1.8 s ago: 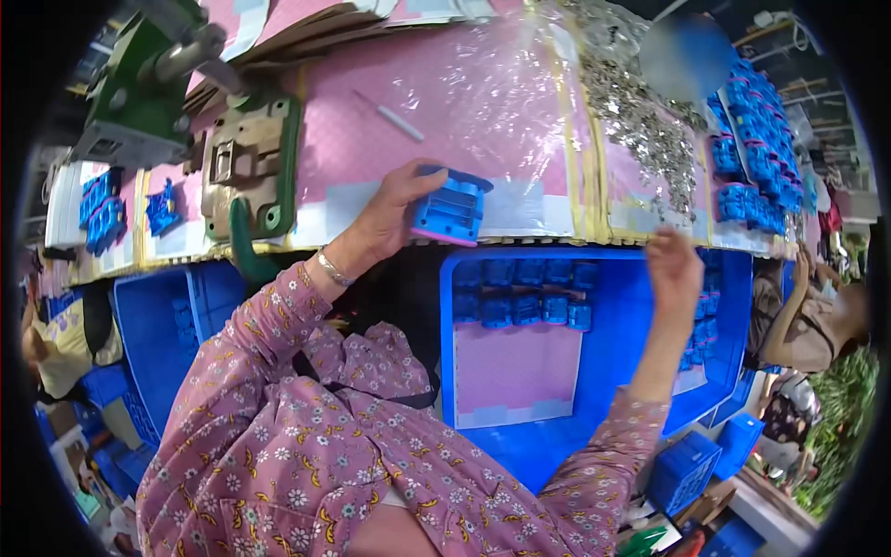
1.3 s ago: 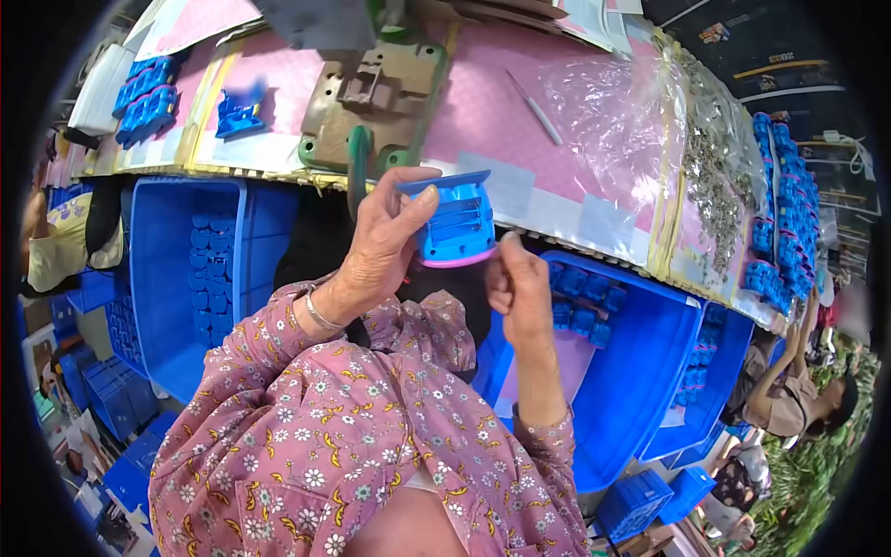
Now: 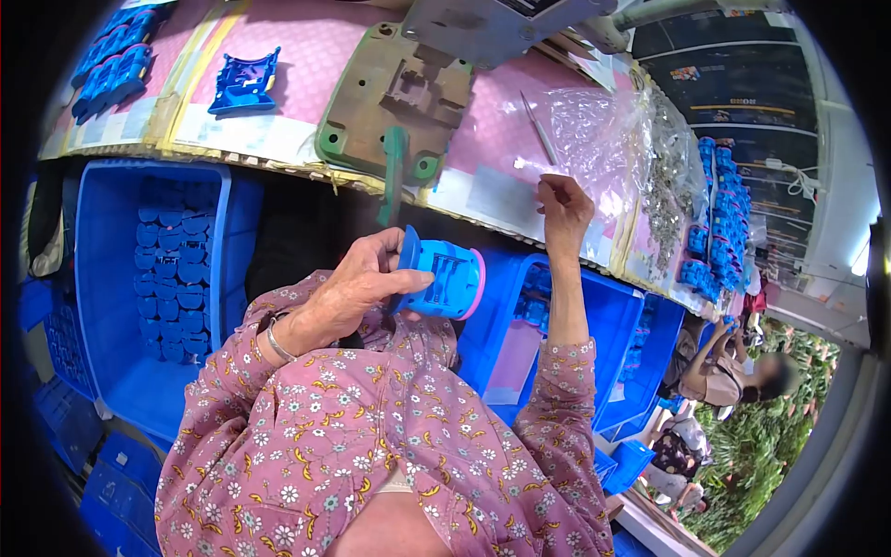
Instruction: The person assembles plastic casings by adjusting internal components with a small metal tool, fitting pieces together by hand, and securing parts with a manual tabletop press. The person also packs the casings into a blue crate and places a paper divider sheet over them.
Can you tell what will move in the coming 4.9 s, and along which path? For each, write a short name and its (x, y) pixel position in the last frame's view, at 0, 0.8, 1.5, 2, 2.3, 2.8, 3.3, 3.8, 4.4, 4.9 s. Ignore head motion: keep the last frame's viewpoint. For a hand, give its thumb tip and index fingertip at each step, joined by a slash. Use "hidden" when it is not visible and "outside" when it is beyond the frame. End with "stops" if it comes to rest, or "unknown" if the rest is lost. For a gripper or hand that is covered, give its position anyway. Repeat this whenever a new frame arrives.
blue casing half with pink rim: (441, 277) (431, 270) (439, 271) (447, 274) (448, 284) (454, 298) stops
left hand: (429, 276)/(423, 262) (420, 271)/(414, 263) (431, 270)/(420, 258) (439, 273)/(429, 263) (447, 287)/(433, 276) (457, 302)/(442, 290) (458, 301)/(444, 289) (458, 304)/(442, 291) (458, 311)/(444, 296) (452, 313)/(444, 289)
right hand: (544, 185)/(544, 179) (522, 165)/(526, 163) (526, 172)/(528, 167) (481, 277)/(490, 270) (465, 310)/(476, 303) (466, 327)/(473, 319) (469, 331)/(475, 322) (465, 334)/(469, 325) (468, 342)/(470, 332) (472, 350)/(474, 339)

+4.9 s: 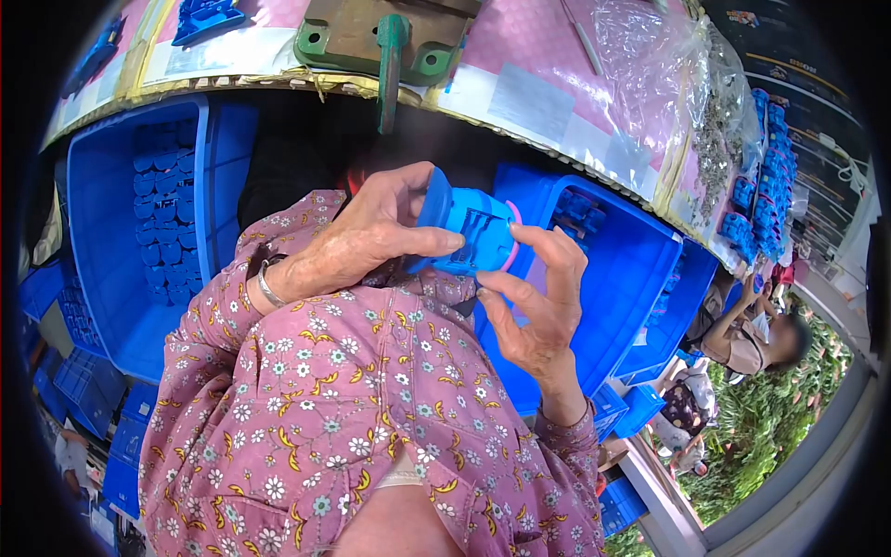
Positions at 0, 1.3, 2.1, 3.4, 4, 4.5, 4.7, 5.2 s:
blue casing half with pink rim: (469, 230) (471, 245) (375, 44) outside stops
press lever with tape-wrapped knob: hidden hidden hidden hidden hidden (599, 286) (524, 217) hidden
left hand: (460, 246)/(452, 212) (434, 264)/(442, 216) (356, 42)/(335, 16) outside (413, 67)/(409, 37) (811, 339)/(803, 241) (677, 260)/(646, 186) outside
right hand: (488, 291)/(490, 279) (498, 292)/(517, 285) (453, 86)/(455, 94) outside unknown

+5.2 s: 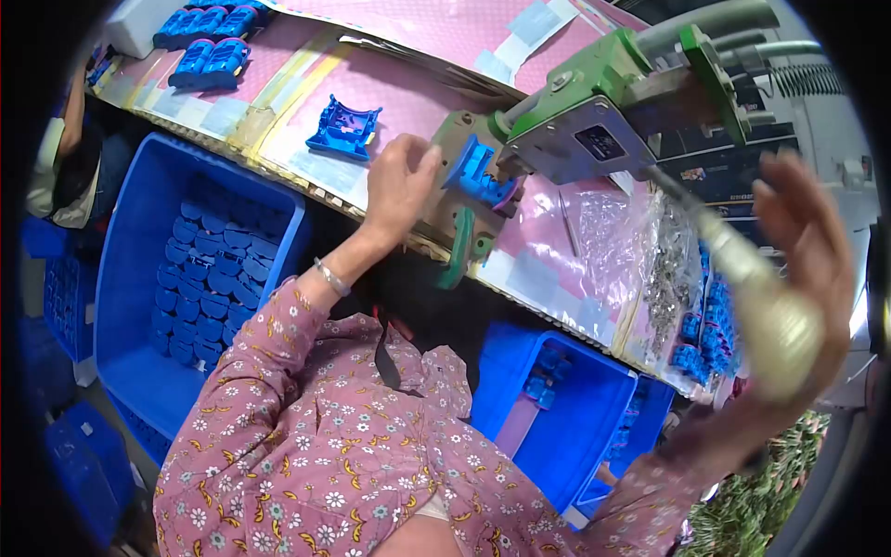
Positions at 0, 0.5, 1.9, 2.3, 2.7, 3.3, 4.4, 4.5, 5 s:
blue casing half with pink rim: (480, 173) (488, 174) (457, 281) (432, 291) (336, 241) (339, 229) (348, 122) (341, 134) (171, 365)
blue casing half with pink rim: (344, 130) (344, 130) (344, 130) (344, 130) (344, 130) (344, 130) (368, 112) (363, 121) (172, 348)
press lever with tape-wrapped knob: (759, 304) (797, 133) stops
left hand: (436, 151)/(427, 152) (483, 143)/(460, 152) (439, 247)/(433, 251) (431, 331)/(429, 235) (305, 210)/(370, 220) (310, 196)/(372, 207) (367, 144)/(328, 96) (372, 155)/(326, 106) (162, 352)/(179, 345)
right hand: (747, 246)/(796, 157) (592, 194)/(576, 201) (480, 292)/(479, 310) (455, 294)/(463, 316) (413, 236)/(412, 244) (410, 265)/(411, 272) (413, 294)/(415, 298) (410, 299)/(413, 307) (351, 309)/(357, 316)

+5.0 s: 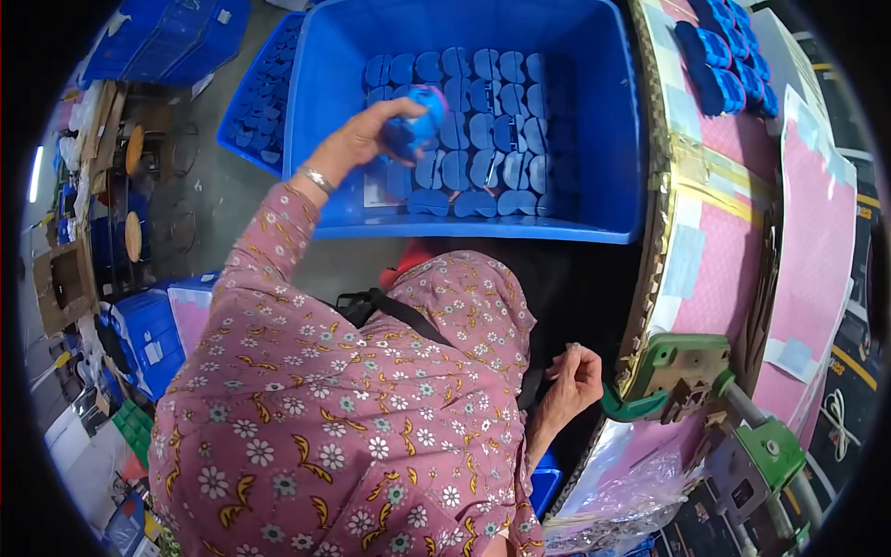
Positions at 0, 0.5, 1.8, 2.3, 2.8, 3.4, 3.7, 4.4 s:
blue casing half with pink rim: (408, 125) hidden (383, 208) hidden hidden hidden hidden hidden
blue casing half with pink rim: (423, 116) hidden (390, 211) hidden hidden hidden hidden hidden
pink paper divider sheet: (810, 244) (810, 244) (810, 244) (810, 244) (807, 250) (780, 163) (528, 94) (471, 123)
left hand: (418, 106)/(427, 122) (385, 204)/(368, 186) (367, 208)/(369, 196) (437, 161)/(433, 154) (798, 165)/(777, 153) (746, 86)/(723, 107) (386, 121)/(387, 142) (411, 185)/(387, 183)
right hand: (575, 345)/(569, 351) (566, 333)/(561, 340) (561, 330)/(555, 337) (569, 350)/(561, 356) (567, 379)/(560, 382) (571, 373)/(563, 376) (559, 368)/(552, 373) (561, 365)/(554, 370)

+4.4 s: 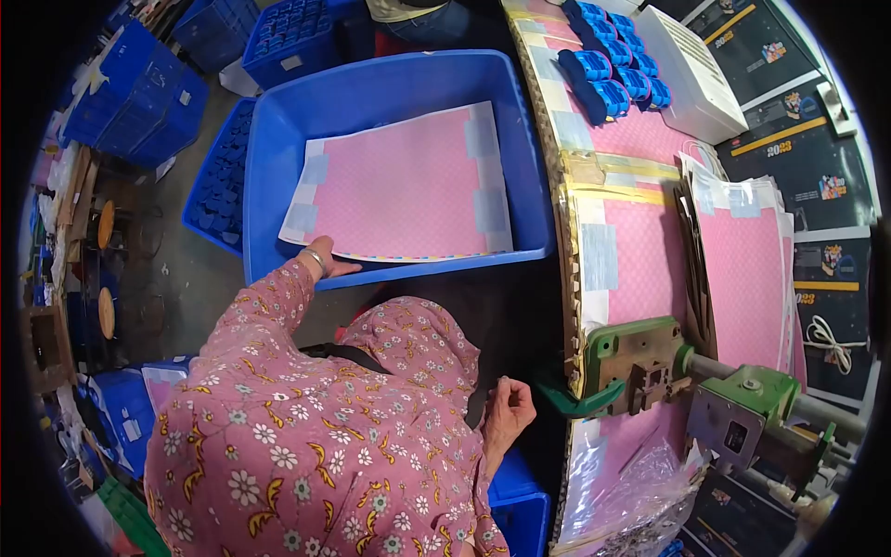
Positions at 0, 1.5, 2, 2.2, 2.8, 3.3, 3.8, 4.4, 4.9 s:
pink paper divider sheet: (398, 188) (399, 184) (407, 181) (408, 179) (407, 183) (406, 189) (407, 190) (443, 220) (528, 360)
left hand: (353, 250)/(333, 252) (456, 196)/(448, 160) (488, 185)/(480, 151) (485, 174)/(485, 144) (489, 220)/(484, 189) (405, 231)/(397, 190) (403, 234)/(394, 194) (501, 206)/(502, 191) (551, 389)/(557, 389)
right hand: (505, 378)/(501, 385) (490, 341)/(489, 352) (499, 341)/(497, 352) (502, 335)/(500, 347) (501, 331)/(499, 342) (498, 333)/(497, 346) (500, 342)/(498, 352) (529, 487)/(524, 486) (430, 489)/(425, 485)

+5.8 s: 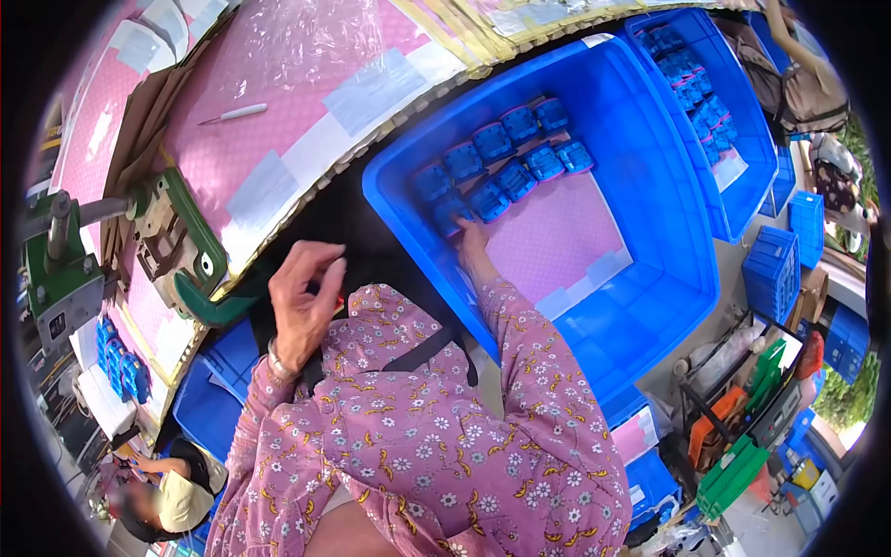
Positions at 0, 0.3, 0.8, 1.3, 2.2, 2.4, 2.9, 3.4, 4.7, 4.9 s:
blue casing with pink rim: (452, 213) (456, 219) (467, 243) (403, 242) (211, 181) stops
blue casing half with pink rim: (432, 182) (432, 182) (432, 182) (432, 182) (432, 182) (424, 189) (474, 234) (263, 393) (118, 435) (119, 357)
blue casing half with pink rim: (432, 180) (432, 180) (432, 180) (432, 180) (432, 180) (425, 185) (486, 221) (302, 394) (172, 392) (167, 371)
left hand: (338, 264)/(339, 252) (409, 238)/(414, 222) (439, 215)/(429, 189) (393, 222)/(398, 174) (200, 178)/(176, 175) (196, 190)/(170, 185) (307, 248)/(280, 197) (293, 299)/(308, 250) (154, 400)/(135, 367) (136, 330)/(123, 329)
right hand: (455, 216)/(461, 208) (459, 223)/(456, 221) (475, 247)/(472, 242) (496, 231)/(469, 219) (427, 197)/(429, 198) (429, 198)/(430, 199) (476, 227)/(485, 222) (316, 350)/(366, 265) (248, 378)/(230, 307) (241, 353)/(227, 290)

